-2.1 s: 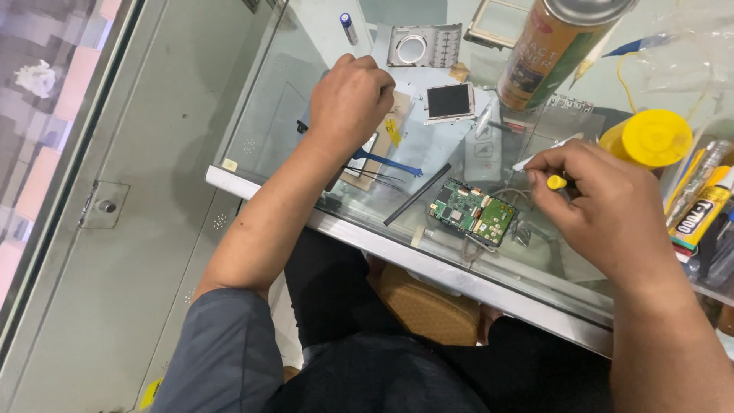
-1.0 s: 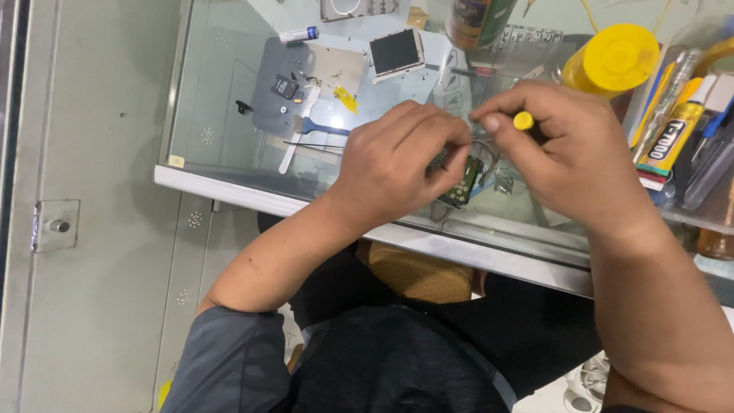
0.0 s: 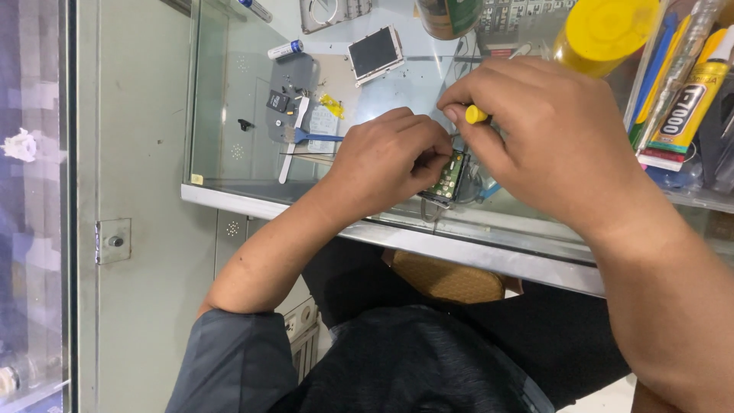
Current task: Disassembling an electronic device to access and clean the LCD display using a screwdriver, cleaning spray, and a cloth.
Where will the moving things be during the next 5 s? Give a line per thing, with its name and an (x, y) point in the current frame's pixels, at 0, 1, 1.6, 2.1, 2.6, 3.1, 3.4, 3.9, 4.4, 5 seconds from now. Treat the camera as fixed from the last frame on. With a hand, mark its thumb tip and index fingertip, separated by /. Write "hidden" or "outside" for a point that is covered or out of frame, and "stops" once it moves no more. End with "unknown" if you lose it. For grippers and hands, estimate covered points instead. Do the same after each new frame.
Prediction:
black screwdriver with yellow cap: (479, 117) (480, 119) (483, 119) (481, 120) (481, 121) (480, 124) (478, 126) (474, 129) (482, 119) (429, 165)
left hand: (437, 155)/(438, 154) (434, 157)/(447, 160) (434, 157)/(445, 161) (443, 161)/(454, 156) (444, 159)/(451, 158) (444, 158)/(448, 163) (447, 161)/(444, 163) (447, 156)/(445, 160) (434, 150)/(440, 154) (408, 202)/(431, 94)
right hand: (454, 111)/(454, 106) (457, 116)/(457, 109) (461, 116)/(458, 109) (460, 117)/(460, 110) (461, 116)/(460, 113) (460, 121)/(458, 116) (459, 123)/(457, 118) (456, 125)/(456, 125) (487, 133)/(460, 115) (420, 183)/(453, 146)

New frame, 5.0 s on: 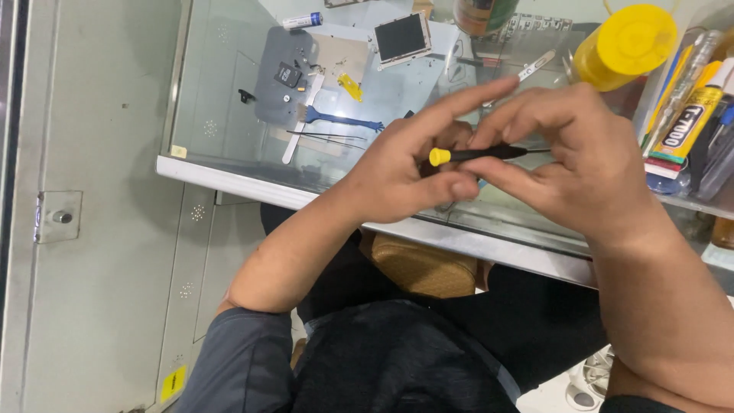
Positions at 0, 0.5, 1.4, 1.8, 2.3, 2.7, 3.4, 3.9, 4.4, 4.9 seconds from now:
black screwdriver with yellow cap: (491, 153) (408, 133) (419, 136) (422, 140) (422, 139) (425, 140) (431, 131) (444, 134) (484, 162) (505, 139)
opened camera body with green circuit board: (456, 169) (456, 169) (451, 171) (452, 172) (452, 170) (451, 169) (451, 168) (452, 171) (458, 186) (431, 186)
left hand: (478, 186)/(503, 81) (416, 133)/(443, 123) (441, 139)/(445, 153) (442, 144)/(446, 154) (446, 142)/(447, 154) (448, 142)/(450, 151) (456, 136)/(456, 145) (464, 145)/(462, 146) (485, 173)/(477, 144) (505, 166)/(489, 133)
right hand: (468, 171)/(519, 135) (516, 136)/(488, 120) (473, 200)/(475, 154) (472, 194)/(471, 152) (474, 191)/(471, 153) (478, 181)/(474, 156) (479, 180)/(476, 155) (477, 178)/(473, 153) (479, 177)/(500, 170) (542, 139)/(525, 87)

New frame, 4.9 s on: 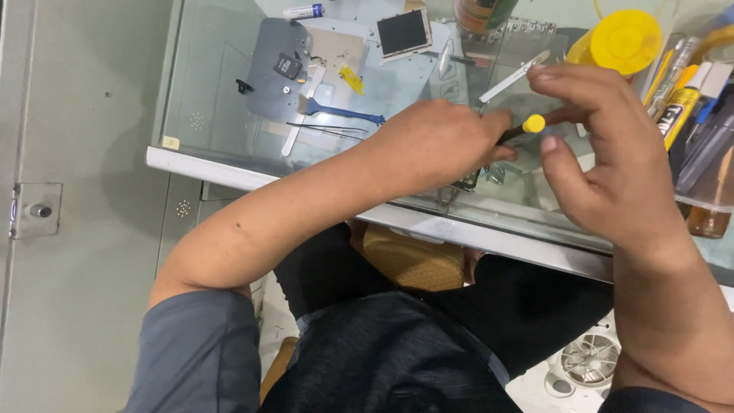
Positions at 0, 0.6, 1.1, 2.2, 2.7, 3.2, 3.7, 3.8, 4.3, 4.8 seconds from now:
black screwdriver with yellow cap: (512, 133) (494, 116) (497, 122) hidden (495, 114) hidden hidden hidden (504, 130) (507, 139)
opened camera body with green circuit board: (463, 180) (463, 180) (455, 136) (459, 151) (456, 160) (457, 161) (458, 162) (458, 159) (458, 160) (458, 144)
left hand: (512, 159)/(495, 128) (522, 132)/(497, 107) (482, 119)/(547, 88) (513, 84)/(530, 79) (528, 130)/(476, 111) (506, 144)/(524, 147) (518, 135)/(516, 132) (512, 129)/(528, 120) (523, 149)/(501, 125) (497, 138)/(556, 126)
right hand: (554, 132)/(540, 82) (484, 141)/(502, 124) (496, 155)/(507, 133) (484, 141)/(495, 125) (489, 150)/(496, 149) (498, 163)/(503, 174) (470, 155)/(495, 142) (482, 171)/(478, 144) (475, 161)/(498, 151) (486, 161)/(491, 140)

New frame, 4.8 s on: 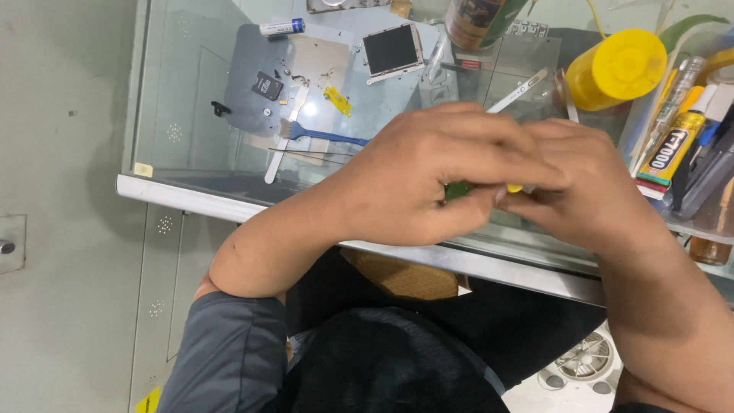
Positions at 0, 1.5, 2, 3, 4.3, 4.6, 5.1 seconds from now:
black screwdriver with yellow cap: (509, 187) (401, 164) (397, 161) (389, 184) (390, 176) (378, 174) (394, 167)
opened camera body with green circuit board: (455, 193) (430, 202) (424, 196) (426, 202) (425, 210) (421, 194) (429, 197)
left hand: (497, 183)/(563, 180) (425, 224)/(416, 166) (429, 222)/(408, 171) (418, 224)/(399, 198) (427, 241)/(405, 177) (422, 234)/(396, 160) (425, 240)/(408, 164)
right hand: (482, 193)/(488, 170) (456, 247)/(450, 162) (456, 224)/(455, 153) (473, 207)/(463, 172) (475, 183)/(472, 168) (457, 245)/(456, 149) (465, 230)/(465, 154)

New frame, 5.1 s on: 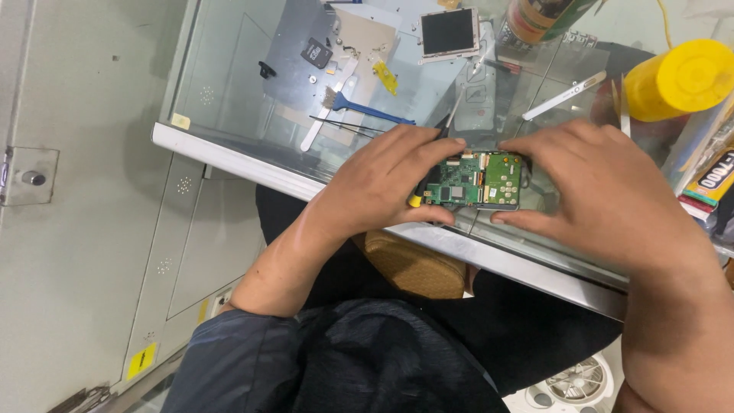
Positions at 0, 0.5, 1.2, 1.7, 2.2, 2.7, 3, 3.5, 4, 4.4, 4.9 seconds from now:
black screwdriver with yellow cap: (438, 147) (351, 150) (333, 146) (338, 151) (430, 68) (426, 59) (442, 117) (442, 151) (441, 151) (434, 154) (438, 169)
opened camera body with green circuit board: (473, 180) (599, 133) (497, 177) (479, 184) (493, 187) stops
small LCD display: (450, 33) (450, 33) (450, 33) (450, 33) (456, 35) (485, 91) (493, 156) (470, 170) (467, 168) (477, 172) (455, 177)
left hand: (456, 226)/(455, 145) (352, 159)/(385, 130) (340, 153)/(367, 134) (366, 138)/(379, 126) (434, 68)/(444, 13) (457, 96)/(455, 72) (470, 167)/(470, 134) (458, 191)/(463, 161) (452, 189)/(459, 158) (462, 196)/(459, 163) (439, 193)/(460, 168)
right hand: (497, 223)/(507, 148) (615, 176)/(659, 75) (523, 213)/(525, 130) (502, 229)/(531, 158) (511, 232)/(530, 146) (537, 168)/(560, 126) (538, 155)/(540, 132) (532, 166)/(529, 144) (510, 187)/(502, 159) (515, 203)/(507, 122) (485, 186)/(486, 184)

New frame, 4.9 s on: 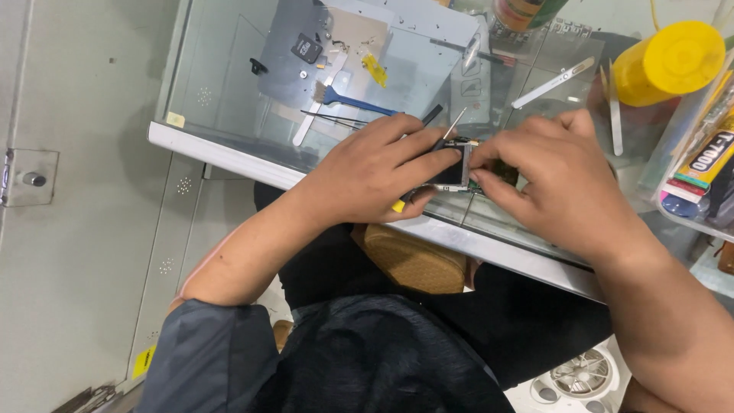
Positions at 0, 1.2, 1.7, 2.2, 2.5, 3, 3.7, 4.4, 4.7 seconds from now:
black screwdriver with yellow cap: (430, 157) (456, 133) (463, 103) (475, 136) (525, 171) (239, 92) (246, 93) (253, 94) (251, 98)
opened camera body with green circuit board: (473, 176) (473, 176) (473, 176) (493, 163) (539, 196) (525, 197) stops
small LCD display: (447, 165) (471, 139) (514, 150) (597, 114) (616, 92) (501, 123) (472, 126) (485, 105) (484, 122)
left hand: (432, 181)/(451, 154) (480, 170)/(479, 141) (481, 135)/(498, 96) (470, 191)/(486, 136) (514, 241)/(543, 166) (302, 139)/(238, 59) (238, 129)/(254, 74) (247, 110)/(249, 77) (289, 108)/(306, 94)
right hand: (477, 174)/(479, 171) (479, 167)/(488, 155) (534, 147)/(536, 108) (652, 95)/(656, 68) (677, 79)/(667, 59) (536, 110)/(528, 96) (487, 161)/(491, 109) (497, 141)/(501, 72) (478, 153)/(495, 92)

